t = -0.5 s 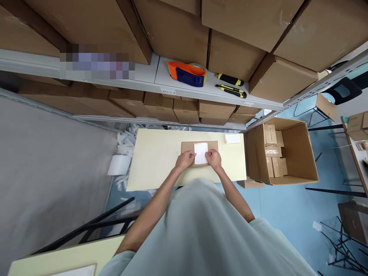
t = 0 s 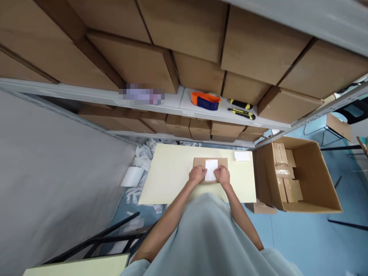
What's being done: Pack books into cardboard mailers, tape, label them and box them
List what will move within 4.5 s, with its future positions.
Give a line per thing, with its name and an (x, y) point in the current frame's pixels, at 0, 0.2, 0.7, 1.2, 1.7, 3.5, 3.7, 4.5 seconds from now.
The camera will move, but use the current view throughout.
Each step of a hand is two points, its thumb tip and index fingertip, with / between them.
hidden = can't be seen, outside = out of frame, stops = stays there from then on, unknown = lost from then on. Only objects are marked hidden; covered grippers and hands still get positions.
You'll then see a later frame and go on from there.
white shipping label: (211, 170) (211, 170) (211, 169) (211, 169) (212, 168) (212, 171) (213, 169) (282, 183)
small brown cardboard mailer: (210, 169) (210, 169) (210, 169) (210, 169) (210, 169) (210, 171) (211, 171) (273, 190)
left hand: (205, 169)/(204, 173) (205, 169)/(204, 172) (204, 170)/(203, 169) (208, 176)/(209, 163) (207, 176)/(210, 164) (198, 189)/(191, 175) (200, 186)/(191, 175) (266, 199)/(256, 189)
right hand: (217, 170)/(216, 171) (217, 170)/(215, 172) (216, 169)/(216, 170) (211, 175)/(213, 165) (212, 170)/(215, 161) (224, 181)/(230, 177) (226, 180)/(229, 175) (306, 215)/(301, 203)

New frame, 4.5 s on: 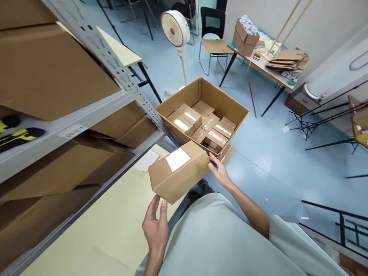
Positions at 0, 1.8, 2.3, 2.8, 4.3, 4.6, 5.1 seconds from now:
small brown cardboard mailer: (179, 172) (197, 104) (195, 108) (195, 108) hidden hidden hidden
left hand: (164, 200)/(159, 194) (190, 103)/(188, 99) (198, 127)/(199, 126) (184, 139)/(183, 135) unknown
right hand: (208, 165)/(208, 153) (204, 101)/(210, 108) (198, 109)/(202, 113) (185, 127)/(182, 127) unknown

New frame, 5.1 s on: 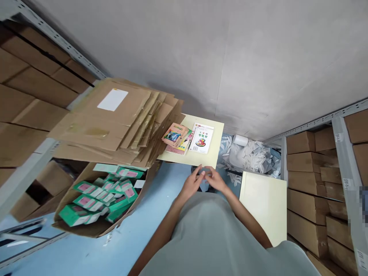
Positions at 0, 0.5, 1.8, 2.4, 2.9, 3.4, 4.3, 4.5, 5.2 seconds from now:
white book with green title and red picture: (202, 139) (200, 137) (210, 148) (206, 146) (204, 143) (203, 142) hidden hidden hidden
green and yellow children's book: (184, 143) (184, 143) (184, 143) (184, 143) (184, 143) (183, 140) (201, 138) (201, 138) (196, 127)
left hand: (203, 171)/(202, 166) (196, 152)/(196, 146) (194, 160)/(195, 156) (183, 157)/(183, 158) (180, 157)/(178, 158) (179, 157)/(179, 157) (180, 156)/(178, 155) (180, 154)/(178, 154) (177, 153)/(176, 154)
right hand: (202, 173)/(202, 170) (204, 141)/(205, 144) (211, 155)/(213, 156) (209, 152)/(212, 151) (203, 146)/(206, 145) (183, 146)/(187, 144) (207, 149)/(211, 148) (207, 149)/(210, 148) (177, 149)/(174, 135)

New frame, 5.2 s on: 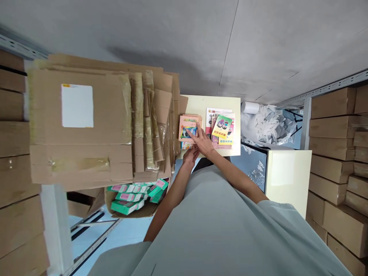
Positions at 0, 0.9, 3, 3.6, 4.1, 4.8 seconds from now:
white and orange cookbook: (186, 145) (219, 140) (229, 137) (236, 138) (229, 134) (233, 133)
left hand: (196, 145)/(195, 146) (221, 157)/(218, 155) (216, 137)/(214, 135) (213, 133)/(211, 137) unknown
right hand: (197, 142)/(188, 127) (231, 134)/(228, 134) (232, 136)/(234, 134) (239, 138)/(240, 136) (233, 134)/(233, 133) (237, 132)/(237, 132)

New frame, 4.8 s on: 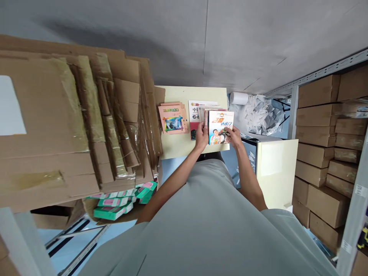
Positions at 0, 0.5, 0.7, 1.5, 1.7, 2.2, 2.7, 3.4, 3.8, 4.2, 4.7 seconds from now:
green and yellow children's book: hidden hidden hidden hidden hidden hidden (190, 142) (208, 128) (212, 126) (214, 127) (217, 127)
white and orange cookbook: (220, 128) (214, 123) (213, 123) (214, 125) (215, 125) (215, 138) (218, 124) (217, 118) hidden hidden hidden
pink book with blue-haired girl: hidden hidden hidden hidden hidden (210, 114) (210, 114) hidden hidden hidden (199, 115)
dark pink illustrated book: hidden hidden hidden hidden hidden hidden (182, 126) (204, 115) (209, 113) (207, 120) (209, 121)
left hand: (206, 125)/(206, 121) (201, 117)/(201, 117) (203, 121)/(198, 115) (204, 130)/(202, 121) (209, 131)/(206, 124) (206, 131)/(212, 134) (188, 144)/(188, 141) (208, 128)/(204, 126) (202, 127)/(201, 124) (199, 127)/(199, 123) (195, 125)/(196, 123)
right hand: (224, 127)/(224, 127) (217, 122)/(219, 119) unknown

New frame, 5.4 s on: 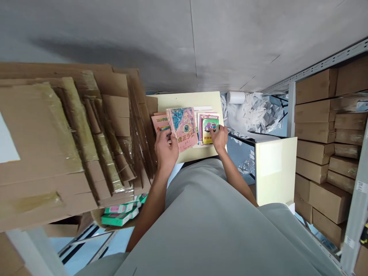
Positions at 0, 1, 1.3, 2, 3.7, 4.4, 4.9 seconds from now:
green and yellow children's book: (210, 131) (227, 134) (213, 130) (205, 130) (198, 139) (163, 127) (161, 125)
pink book with blue-haired girl: (184, 128) (211, 129) (208, 118) (186, 126) stops
dark pink illustrated book: (202, 127) (219, 129) (204, 124) hidden (200, 127) (200, 127) (204, 128)
left hand: (173, 135)/(174, 132) (198, 129)/(200, 126) (201, 134)/(197, 125) (195, 128)/(186, 123) (195, 142)/(190, 128) (161, 138)/(155, 134) (199, 137)/(201, 130)
right hand: (210, 128)/(216, 126) (227, 131)/(229, 129) (213, 127)/(216, 123) (204, 126)/(209, 118) (207, 142)/(203, 137) (176, 131)/(175, 125) (209, 130)/(212, 129)

